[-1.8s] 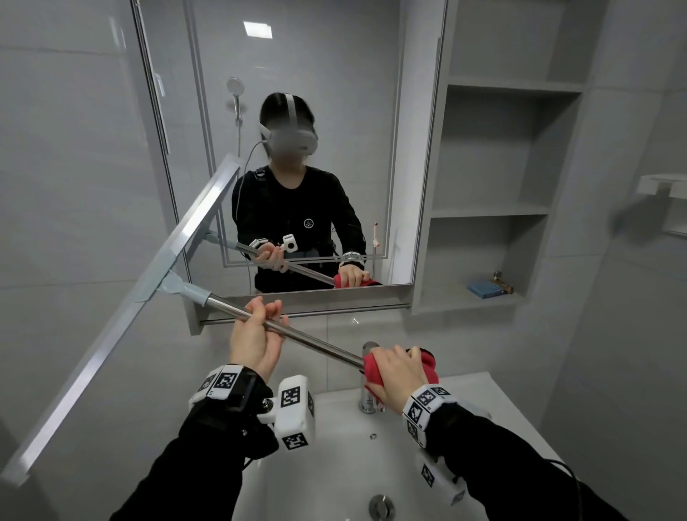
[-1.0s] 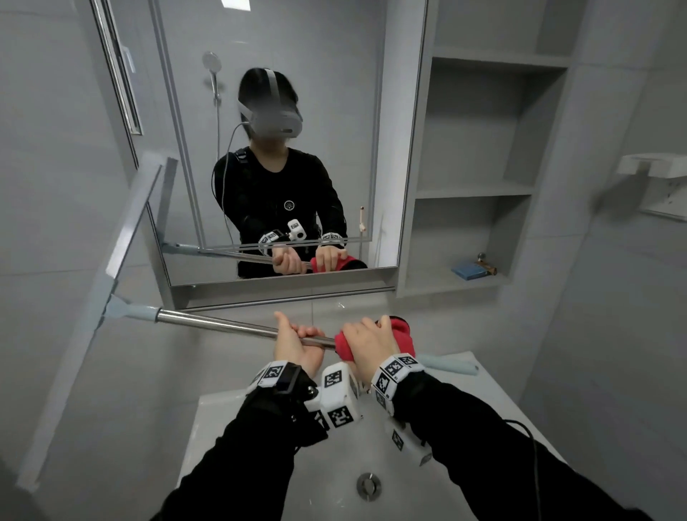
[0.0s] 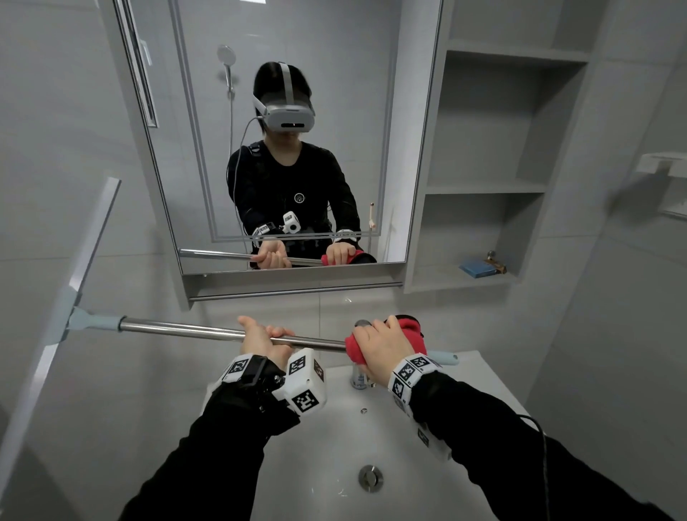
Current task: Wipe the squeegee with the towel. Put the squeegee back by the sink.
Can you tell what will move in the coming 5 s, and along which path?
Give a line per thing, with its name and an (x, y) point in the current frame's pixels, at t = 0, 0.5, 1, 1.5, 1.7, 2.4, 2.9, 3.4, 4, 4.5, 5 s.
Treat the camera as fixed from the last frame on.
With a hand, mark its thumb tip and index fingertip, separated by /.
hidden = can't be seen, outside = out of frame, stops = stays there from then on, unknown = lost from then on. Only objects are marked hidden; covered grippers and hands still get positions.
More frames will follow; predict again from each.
long-handled squeegee: (193, 331) (155, 340) (144, 331) (151, 302) (185, 295) (294, 284) (393, 290) (441, 293) (434, 292) (427, 292) (419, 295)
red towel with black trim: (386, 339) (369, 333) (394, 340) (398, 345) (388, 350) (450, 378) (546, 397) (509, 413) (551, 418) (551, 418) hidden
left hand: (242, 310)/(263, 328) (206, 317)/(228, 331) (198, 308)/(220, 324) (212, 294)/(227, 315) (242, 292)/(255, 314) (342, 294)/(350, 317) (428, 306)/(435, 331) (462, 317)/(470, 342) (451, 316)/(459, 334) (443, 326)/(439, 340) (420, 226)/(410, 245)
right hand: (354, 353)/(359, 333) (349, 337)/(359, 313) (360, 364)/(368, 335) (426, 318)/(417, 324) (444, 327)/(420, 326) (459, 373)/(457, 360) (521, 397)/(529, 406) (514, 420)/(512, 424) (472, 315)/(464, 308) (430, 284)/(421, 274) (391, 279)/(396, 281)

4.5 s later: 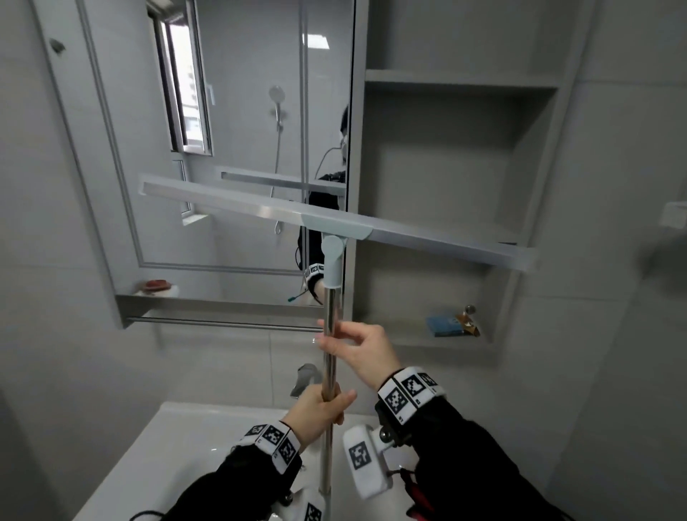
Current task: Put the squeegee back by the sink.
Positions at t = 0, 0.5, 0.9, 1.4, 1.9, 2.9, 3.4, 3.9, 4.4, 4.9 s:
long-handled squeegee: (330, 349) (289, 354) (261, 346) (218, 309) (211, 329) (263, 356) (304, 373) (327, 363) (327, 365) (327, 391)
left hand: (354, 392)/(342, 410) (283, 275)/(273, 296) (280, 265)/(287, 196) (193, 229)/(219, 198) (162, 264)/(194, 254) (197, 375)/(213, 342) (241, 369)/(249, 361) (263, 368)/(267, 355) (267, 362)/(272, 355) (273, 386)/(278, 380)
right hand: (316, 342)/(317, 328) (278, 329)/(276, 333) (246, 323)/(244, 333) (219, 324)/(220, 339) (224, 343)/(228, 313) (300, 362)/(305, 344) (323, 378)/(334, 371) (348, 391)/(358, 376) (344, 369)/(357, 364) (345, 394)/(353, 394)

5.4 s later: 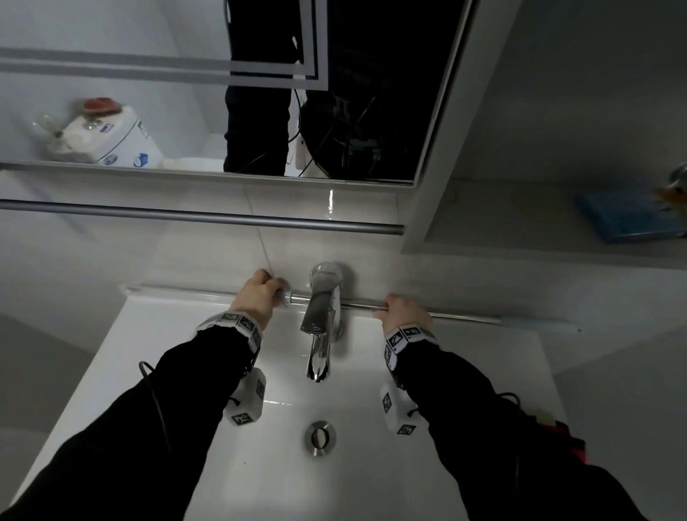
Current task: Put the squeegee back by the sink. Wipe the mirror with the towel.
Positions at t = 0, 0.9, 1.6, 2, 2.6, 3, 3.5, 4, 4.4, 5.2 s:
red towel with black trim: (564, 440) (564, 440) (515, 442) (509, 448) (501, 446) (478, 445) (418, 460) (329, 438) (268, 398) (206, 308)
left hand: (280, 296)/(284, 287) (282, 327)/(282, 302) (383, 431)/(378, 444) (454, 428)/(440, 431) (485, 430)/(467, 433) (445, 416)/(428, 420) (338, 406)/(335, 435) (245, 318)/(323, 421) (213, 386)/(223, 382) (87, 275)/(120, 267)
right hand: (380, 308)/(390, 304) (404, 340)/(414, 327) (508, 449)/(550, 451) (573, 471)/(591, 472) (540, 451)/(547, 452) (533, 419)/(529, 426) (449, 413)/(438, 438) (256, 449)/(264, 454) (336, 398)/(348, 385) (213, 325)/(213, 312)

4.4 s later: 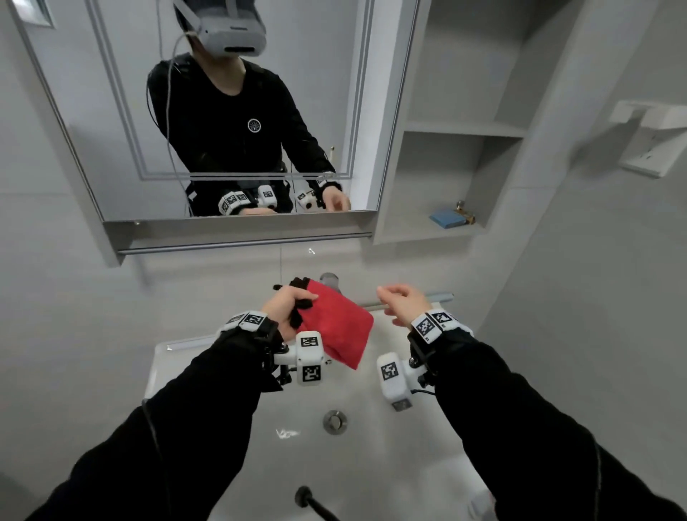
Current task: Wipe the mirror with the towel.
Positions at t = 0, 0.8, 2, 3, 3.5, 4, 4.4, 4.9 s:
red towel with black trim: (335, 320) (287, 283) (342, 247) (305, 242) (352, 224) (304, 237) (300, 245) (308, 233)
left hand: (320, 302)/(324, 299) (262, 258)/(267, 258) (250, 249)/(254, 246) (224, 256)/(240, 216) (189, 258)/(211, 217) (189, 262)/(211, 218) (187, 226)/(158, 185) (173, 199)/(81, 178)
right hand: (376, 287)/(375, 290) (316, 274)/(310, 273) (359, 232)/(372, 236) (317, 221)/(329, 216) (359, 210)/(354, 209) (305, 226)/(335, 220) (302, 231)/(326, 221) (308, 219)/(343, 213)

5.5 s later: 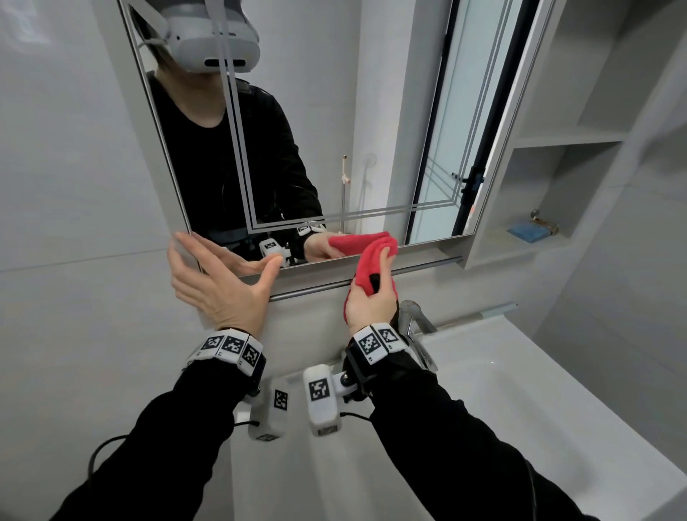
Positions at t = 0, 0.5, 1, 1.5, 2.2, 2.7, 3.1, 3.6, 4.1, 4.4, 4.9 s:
red towel with black trim: (371, 274) (362, 284) (353, 273) (312, 288) (315, 296) (290, 296) (259, 304) (237, 334) (260, 358) (306, 349) (326, 339)
left hand: (278, 248)/(176, 239) (253, 259)/(176, 234) (205, 273)/(164, 235) (205, 270)/(167, 234) (187, 273)/(175, 241) (189, 275)/(198, 268) (184, 276)/(197, 266) (172, 281)/(194, 275) (227, 327)/(240, 353) (276, 333)/(283, 353) (298, 331)/(307, 350)
right hand: (356, 282)/(385, 248) (369, 277)/(385, 248) (352, 263)/(385, 243) (294, 313)/(311, 258) (322, 281)/(346, 256) (283, 297)/(314, 262) (248, 322)/(267, 272) (244, 333)/(236, 287) (276, 339)/(265, 328) (320, 317)/(294, 319) (332, 339)/(322, 311)

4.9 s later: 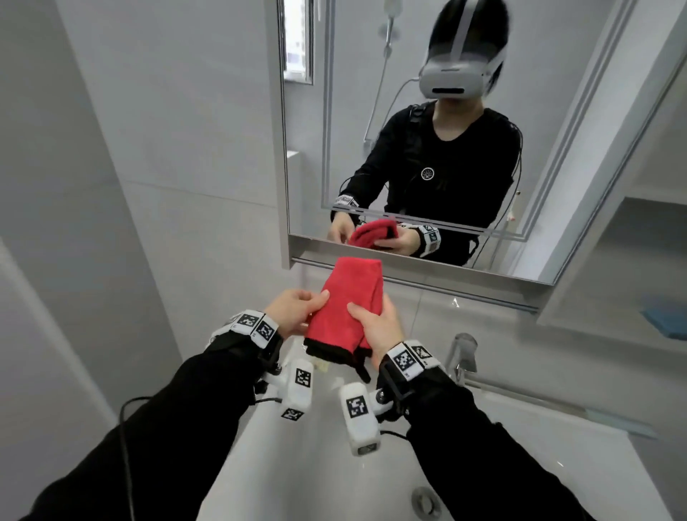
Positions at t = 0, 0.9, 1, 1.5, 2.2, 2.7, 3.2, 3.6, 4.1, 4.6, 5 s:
red towel with black trim: (346, 307) (326, 272) (327, 272) (341, 277) (367, 281) (373, 284) (408, 293) (430, 296) (424, 298) (440, 303) (490, 319)
left hand: (329, 291)/(328, 307) (295, 255)/(285, 259) (294, 256)/(282, 258) (295, 257)/(284, 258) (301, 290)/(313, 260) (321, 296)/(326, 262) (318, 293)/(325, 263) (326, 288)/(325, 259) (370, 306)/(380, 268) (369, 306)/(378, 272) (377, 305)/(376, 276)
right hand: (346, 307)/(353, 286) (310, 282)/(307, 263) (309, 282)/(310, 270) (338, 297)/(328, 284) (367, 296)/(355, 265) (367, 303)/(356, 260) (408, 309)/(389, 272) (440, 304)/(416, 274) (427, 310)/(410, 277) (440, 326)/(428, 289) (490, 339)/(481, 295)

